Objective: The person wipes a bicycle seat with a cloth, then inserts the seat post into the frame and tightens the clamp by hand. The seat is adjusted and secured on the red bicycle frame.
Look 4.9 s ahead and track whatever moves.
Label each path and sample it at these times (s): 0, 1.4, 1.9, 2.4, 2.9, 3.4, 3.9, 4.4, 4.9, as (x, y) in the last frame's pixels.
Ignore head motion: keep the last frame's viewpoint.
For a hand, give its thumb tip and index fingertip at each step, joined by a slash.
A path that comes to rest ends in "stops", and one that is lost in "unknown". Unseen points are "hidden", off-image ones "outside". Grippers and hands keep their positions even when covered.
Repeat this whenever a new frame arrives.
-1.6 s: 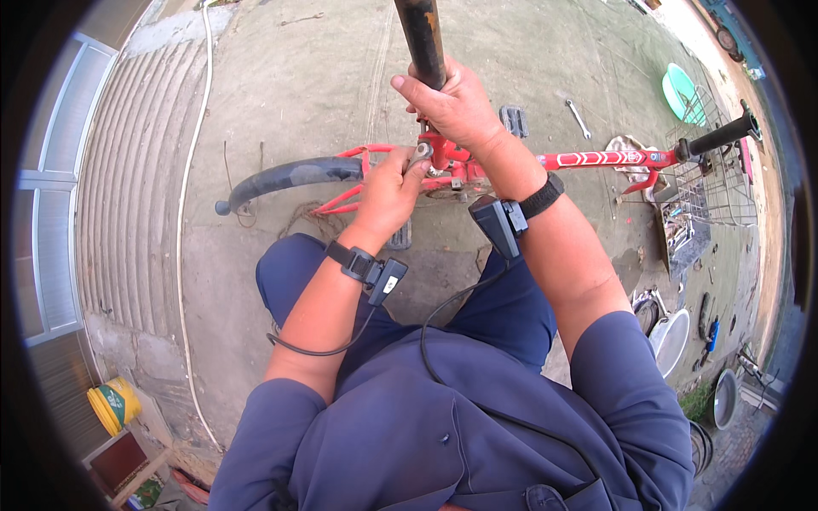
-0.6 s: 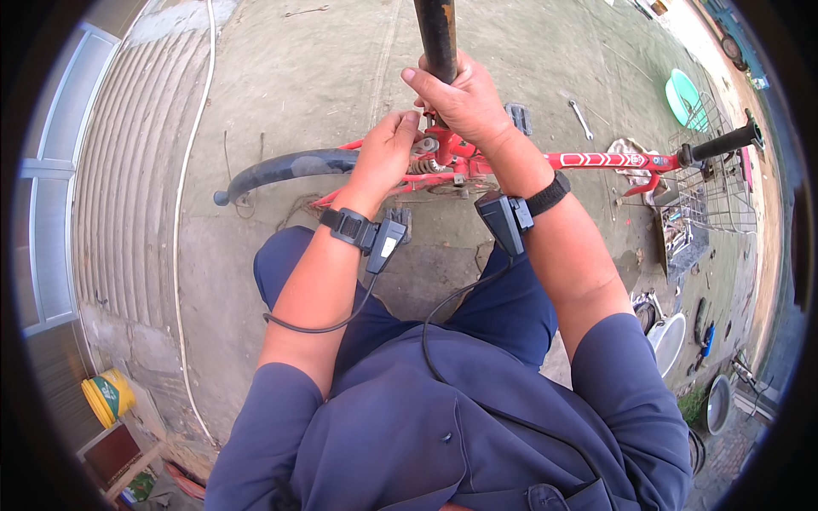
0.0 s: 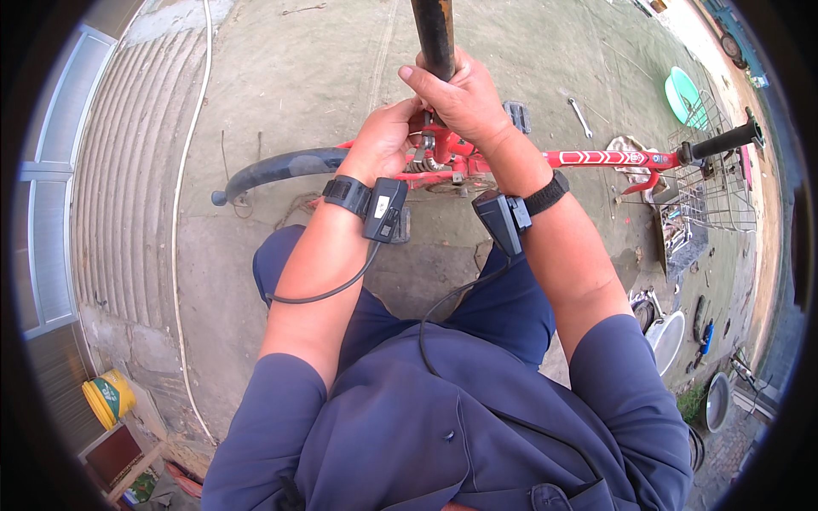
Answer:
red bicycle frame: (478, 162) (472, 153) (512, 158) stops
left hand: (419, 94)/(434, 103) outside outside outside outside outside outside outside outside
right hand: (399, 72)/(415, 76) (396, 89)/(414, 79) (405, 161)/(415, 121) (399, 157)/(415, 129) (402, 159)/(412, 129) (407, 148)/(413, 128) (405, 142)/(414, 128) (409, 139)/(417, 129) (404, 144)/(409, 128)

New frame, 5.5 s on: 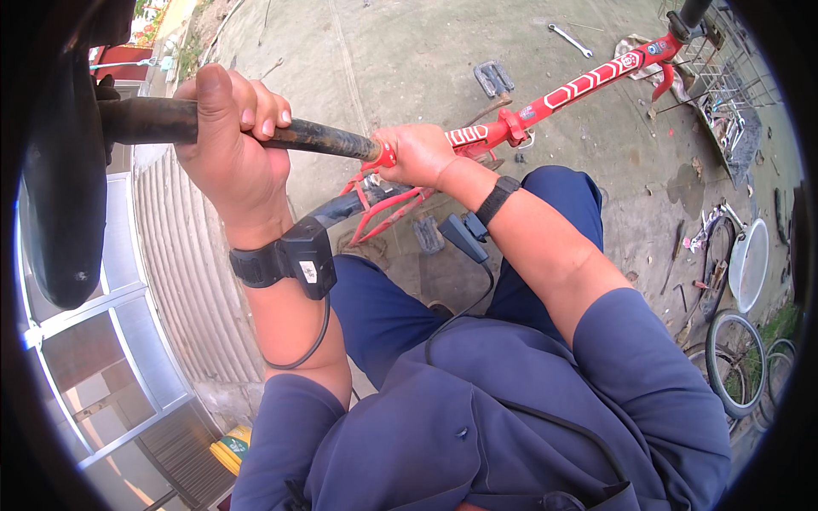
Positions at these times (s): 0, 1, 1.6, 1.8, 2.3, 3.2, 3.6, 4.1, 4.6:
black bicycle saddle with seat post: (67, 153) (144, 103) (159, 106) (147, 130) (202, 87) (284, 153) (314, 169) (324, 217) (294, 280)
red bicycle frame: (487, 134) (484, 136) (485, 135) (487, 135) (486, 135) (168, 49) hidden (198, 20) outside
left hand: (198, 74)/(232, 113) (241, 96)/(247, 93) unknown
right hand: (373, 173)/(374, 157) (380, 166)/(385, 155) (383, 167)/(385, 153) (380, 169)/(382, 154) (391, 164)/(386, 148) (118, 2)/(227, 4) (168, 69)/(281, 41) (171, 150)/(291, 72) (114, 242)/(239, 101)

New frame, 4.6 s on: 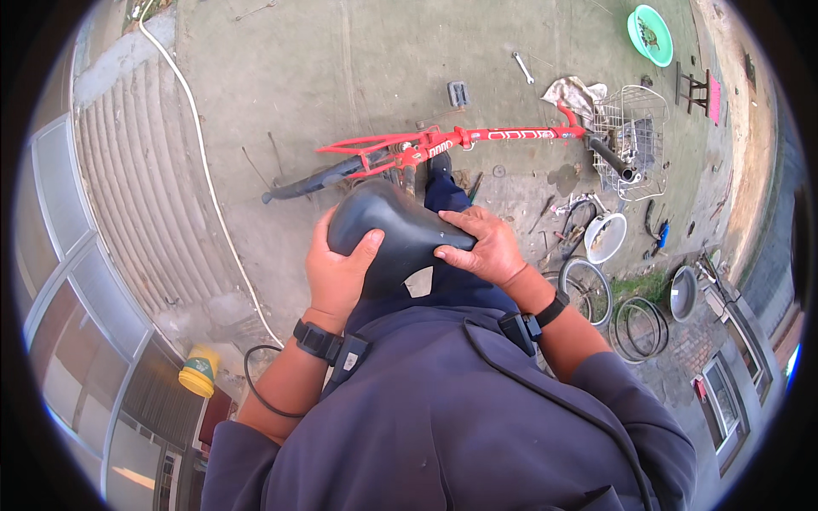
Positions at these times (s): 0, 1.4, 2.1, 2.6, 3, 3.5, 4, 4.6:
black bicycle saddle with seat post: (390, 234) (374, 240) (380, 232) (379, 236) (382, 239) (397, 243) (385, 245) (389, 243)
left hand: (379, 230)/(345, 206) (353, 235)/(327, 217) (375, 227)/(343, 199) (364, 233)/(333, 213) (368, 235)/(341, 211) (385, 244)/(354, 214) (371, 242)/(344, 223) (377, 246)/(348, 225)
right hand: (437, 255)/(445, 214) (421, 256)/(430, 216) (423, 262)/(437, 225) (426, 252)/(434, 217) (426, 260)/(435, 222) (433, 264)/(440, 227) (436, 251)/(437, 213) (439, 250)/(443, 215)

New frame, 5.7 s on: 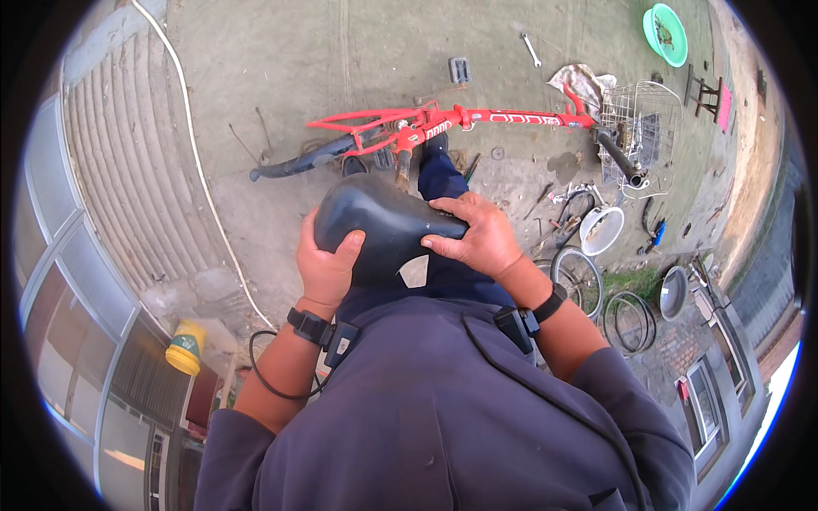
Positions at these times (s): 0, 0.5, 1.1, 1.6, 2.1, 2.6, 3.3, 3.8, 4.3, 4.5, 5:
black bicycle saddle with seat post: (377, 227) (378, 221) (386, 213) (389, 200) (391, 195) (391, 194) (393, 196) (391, 197) (393, 196) (395, 199) (397, 202)
left hand: (359, 231)/(329, 205) (368, 225)/(336, 200) (374, 220)/(343, 198) (380, 200)/(351, 184) stops
right hand: (426, 246)/(436, 205) (430, 237)/(439, 198) (430, 225)/(438, 190) (431, 214)/(439, 184) (432, 207)/(438, 178) (438, 203)/(446, 173) (461, 194)/(454, 180) (482, 177)/(454, 187) (432, 159)/(424, 167) (417, 152)/(405, 165) (412, 152)/(399, 167)

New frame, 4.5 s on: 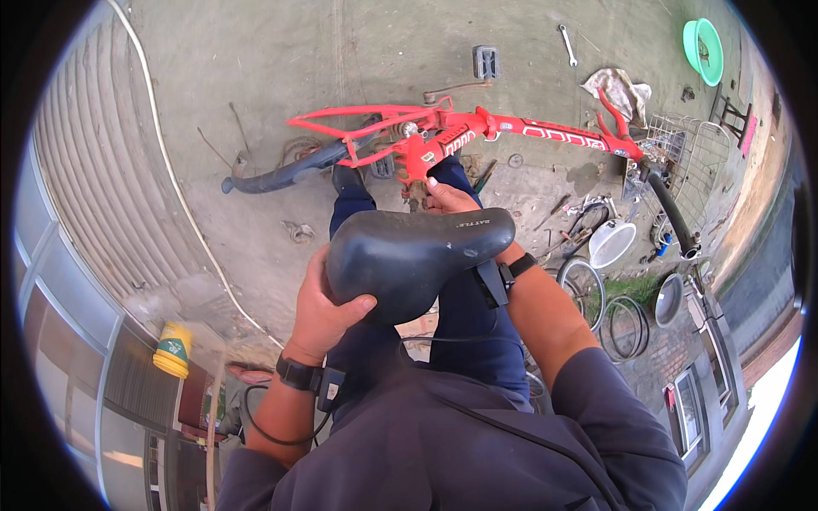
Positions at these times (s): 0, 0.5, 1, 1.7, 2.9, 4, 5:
black bicycle saddle with seat post: (405, 258) (409, 260) (413, 260) (414, 265) (421, 272) stops
left hand: (374, 299)/(342, 241) (375, 308)/(343, 244) (336, 292)/(347, 241) (331, 278)/(352, 243) (413, 207)/(415, 206) (410, 211)/(409, 201) (413, 208)/(422, 195)

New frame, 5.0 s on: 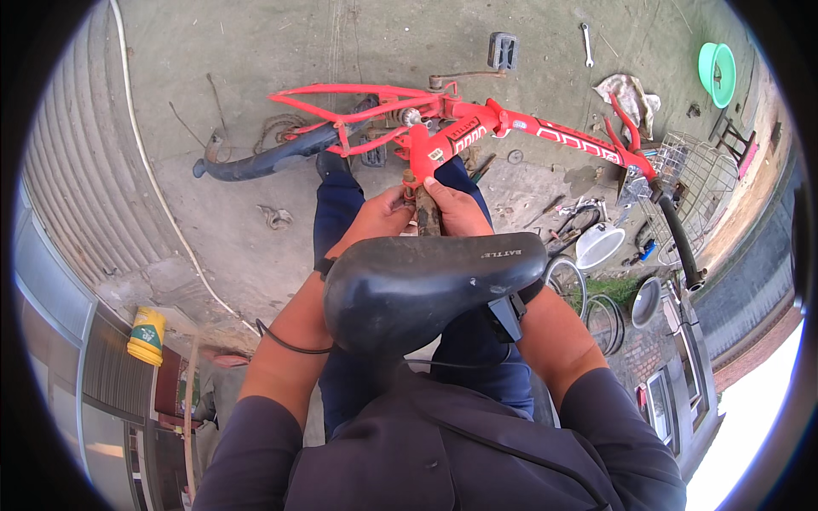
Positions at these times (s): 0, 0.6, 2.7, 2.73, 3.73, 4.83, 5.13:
left hand: (411, 209)/(421, 193) (404, 179)/(416, 186) (411, 214)/(415, 207) (409, 214)/(413, 208) (417, 216)/(416, 209) (413, 216)/(415, 206) (411, 214)/(416, 201)

